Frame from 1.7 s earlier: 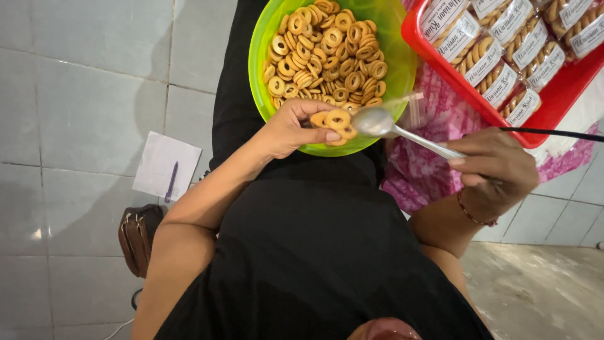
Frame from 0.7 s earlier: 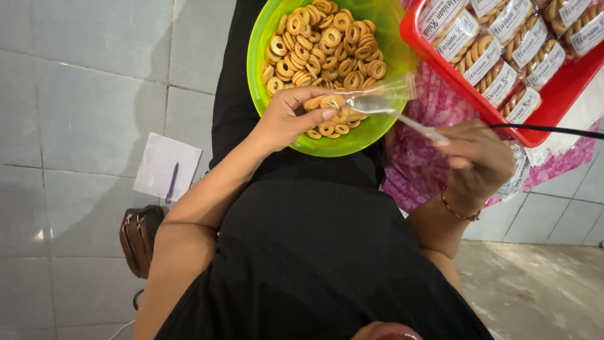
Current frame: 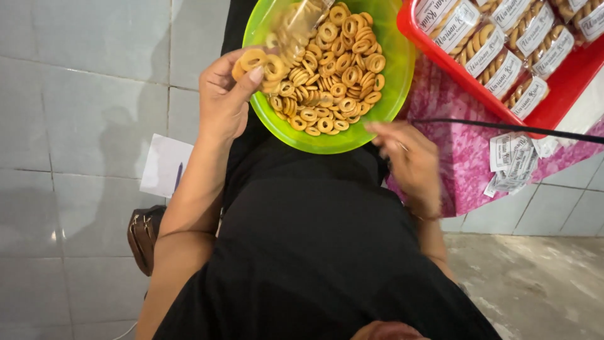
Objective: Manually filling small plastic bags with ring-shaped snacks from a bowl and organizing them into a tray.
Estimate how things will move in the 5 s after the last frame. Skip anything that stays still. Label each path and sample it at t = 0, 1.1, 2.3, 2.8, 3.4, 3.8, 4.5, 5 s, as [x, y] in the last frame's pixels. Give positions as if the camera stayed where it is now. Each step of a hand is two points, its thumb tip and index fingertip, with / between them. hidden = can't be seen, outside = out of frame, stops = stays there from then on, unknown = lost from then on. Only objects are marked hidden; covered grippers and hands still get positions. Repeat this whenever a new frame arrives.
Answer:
metal spoon: [351, 113] [352, 87] hidden [392, 53] [377, 92] [367, 100] [442, 73] [395, 92]
clear plastic bag partly filled with ring snacks: [281, 45] [286, 49] [292, 38] [294, 38] [298, 37] [298, 38] [329, 76] [333, 83]
ring-shaped snack: hidden hidden hidden hidden [334, 96] [325, 108] [389, 49] [328, 91]
left hand: [260, 75]/[258, 52] [264, 79]/[264, 57] [269, 71]/[268, 48] [273, 70]/[274, 49] [276, 69]/[276, 48] [280, 70]/[276, 49] [304, 101]/[305, 82] [306, 101]/[307, 81]
right hand: [392, 140]/[379, 123] [385, 98]/[376, 90] outside [423, 71]/[417, 63] [416, 89]/[404, 87] [405, 87]/[390, 90] [510, 92]/[486, 82] [447, 130]/[423, 110]

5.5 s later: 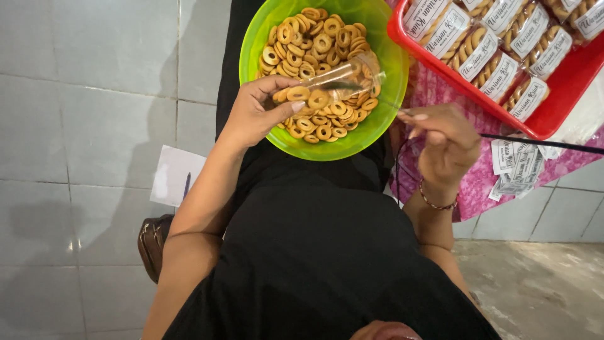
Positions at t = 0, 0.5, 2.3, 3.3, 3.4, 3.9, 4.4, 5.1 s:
metal spoon: [376, 98] [401, 63] outside [368, 71] [368, 71] [369, 75] [367, 82] [354, 108]
clear plastic bag partly filled with ring snacks: [325, 88] [288, 36] [293, 43] [284, 43] [283, 44] [280, 42] [276, 41] [291, 48]
ring-shaped snack: hidden hidden hidden [331, 85] [331, 85] [331, 85] [321, 94] [308, 125]
left hand: [299, 108]/[300, 88] [262, 76]/[258, 54] [275, 78]/[268, 59] [267, 84]/[260, 63] [267, 83]/[260, 63] [270, 81]/[269, 60] [271, 79]/[268, 55] [288, 87]/[283, 66]
right hand: [436, 135]/[415, 119] [455, 108]/[455, 75] outside [398, 73]/[390, 68] [399, 71]/[391, 67] [397, 69]/[389, 68] [401, 65]/[390, 69] [426, 70]/[403, 79]

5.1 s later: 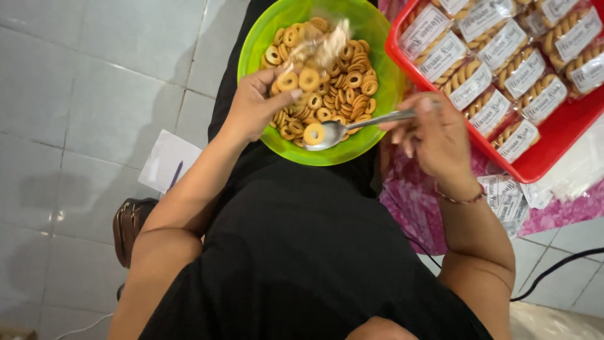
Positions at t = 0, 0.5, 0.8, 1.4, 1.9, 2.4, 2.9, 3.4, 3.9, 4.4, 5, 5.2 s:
metal spoon: [359, 125] [435, 97] [366, 128] [388, 139] [390, 115] [419, 101] [347, 123] [349, 113] [354, 101] [358, 107] [362, 92] [357, 97]
clear plastic bag partly filled with ring snacks: [308, 62] [336, 109] [344, 121] [347, 136] [345, 117] [300, 44] [289, 32] [291, 36] [283, 37] [277, 39] [279, 56] [280, 62]
ring-shaped snack: [314, 134] [378, 80] [336, 124] hidden hidden hidden hidden hidden hidden hidden hidden hidden
left hand: [299, 97]/[297, 78] [316, 129]/[323, 112] [323, 135]/[336, 117] [315, 152]/[331, 141] [326, 135]/[332, 131] [296, 73]/[299, 56] [298, 67]/[294, 53] [299, 73]/[298, 62] [292, 72]/[292, 64] [287, 71]/[284, 62] [275, 75]/[278, 66] [276, 78]/[280, 69]
right hand: [430, 98]/[408, 104] [510, 106]/[487, 100] [409, 153]/[402, 142] [463, 173]/[447, 156] [465, 150]/[448, 136] [510, 116]/[476, 108] [359, 141]/[353, 131] [369, 123]/[360, 115] [388, 105]/[372, 101] [387, 102]/[372, 101] [394, 100]/[385, 92] [391, 99]/[379, 93]

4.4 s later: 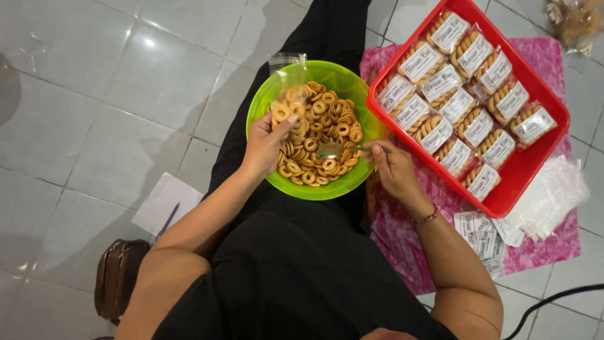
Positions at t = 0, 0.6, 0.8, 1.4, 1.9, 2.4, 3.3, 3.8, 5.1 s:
metal spoon: [351, 149] [354, 138] [350, 142] [350, 153] [354, 149] [348, 152] [335, 163] [381, 158] [362, 152]
clear plastic bag partly filled with ring snacks: [288, 96] [290, 107] [291, 111] [290, 110] [287, 112] [287, 113] [290, 114] [319, 136] [324, 152]
ring-shaped snack: hidden hidden hidden hidden hidden [314, 160] [300, 163] [335, 156] hidden
left hand: [294, 120]/[292, 114] [286, 120]/[289, 115] [287, 122]/[290, 117] [287, 122]/[289, 115] [284, 124]/[286, 119] [286, 124]/[288, 119] [290, 129]/[290, 122] [308, 156]/[308, 154] [302, 172]/[298, 170]
right hand: [375, 145]/[362, 145] [380, 144]/[372, 139] [377, 143]/[368, 139] [378, 145]/[367, 148] [378, 162]/[367, 154] [372, 154]/[366, 150] [359, 159]/[348, 158] [430, 144]/[414, 149] [392, 174]/[382, 166]

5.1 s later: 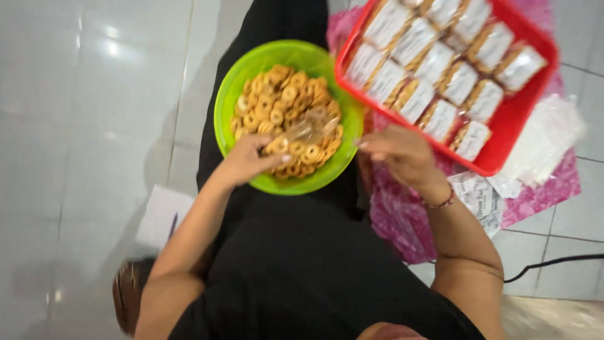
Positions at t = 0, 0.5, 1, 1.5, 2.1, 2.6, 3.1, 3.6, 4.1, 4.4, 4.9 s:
metal spoon: [335, 135] [339, 147] [343, 147] [337, 152] [339, 136] [399, 100] [335, 130] [333, 130] [331, 134] [320, 143] [327, 137]
clear plastic bag partly filled with ring snacks: [302, 135] [297, 128] [298, 128] [296, 128] [299, 124] [290, 122] [257, 107] [254, 110] stops
left hand: [282, 161]/[277, 160] [284, 154]/[285, 139] [282, 154]/[284, 137] [283, 153]/[283, 136] [282, 150]/[282, 135] [277, 148]/[279, 136] [251, 134]/[253, 123] stops
right hand: [371, 155]/[360, 146] [372, 171]/[364, 163] [378, 175]/[367, 165] [376, 177]/[364, 166] [391, 167]/[377, 153] [493, 119]/[465, 111] [380, 117]/[367, 120] [356, 124]/[351, 126] [351, 121]/[344, 127] [350, 144]/[343, 142] [344, 135]/[341, 135]

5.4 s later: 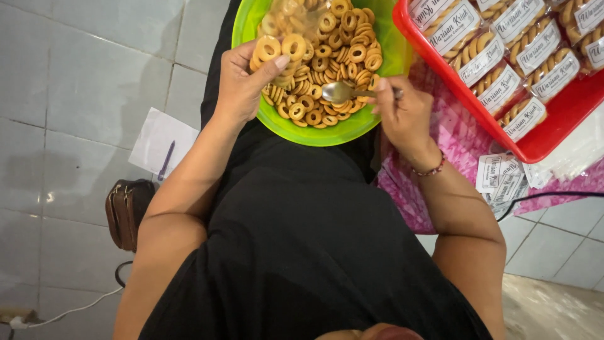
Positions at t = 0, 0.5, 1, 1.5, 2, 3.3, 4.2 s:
metal spoon: [361, 93] [355, 88] [356, 91] [430, 78] [371, 99] [402, 115] [331, 120]
clear plastic bag partly filled with ring snacks: [287, 34] [290, 34] [287, 31] [323, 64] [338, 90] [340, 107] [306, 11]
ring-shaped snack: [314, 92] [316, 92] [318, 98] [370, 63] [327, 94] hidden hidden
left hand: [282, 63]/[283, 48] [283, 63]/[286, 49] [283, 61]/[283, 41] [309, 95]/[311, 80] [320, 114]/[325, 98] [313, 125]/[330, 107] [303, 54]/[299, 23]
right hand: [380, 83]/[378, 87] [374, 79]/[368, 84] [386, 74]/[374, 81] [498, 87]/[471, 84] [418, 137]/[405, 114] [448, 143]/[431, 125] [345, 148]/[333, 127]

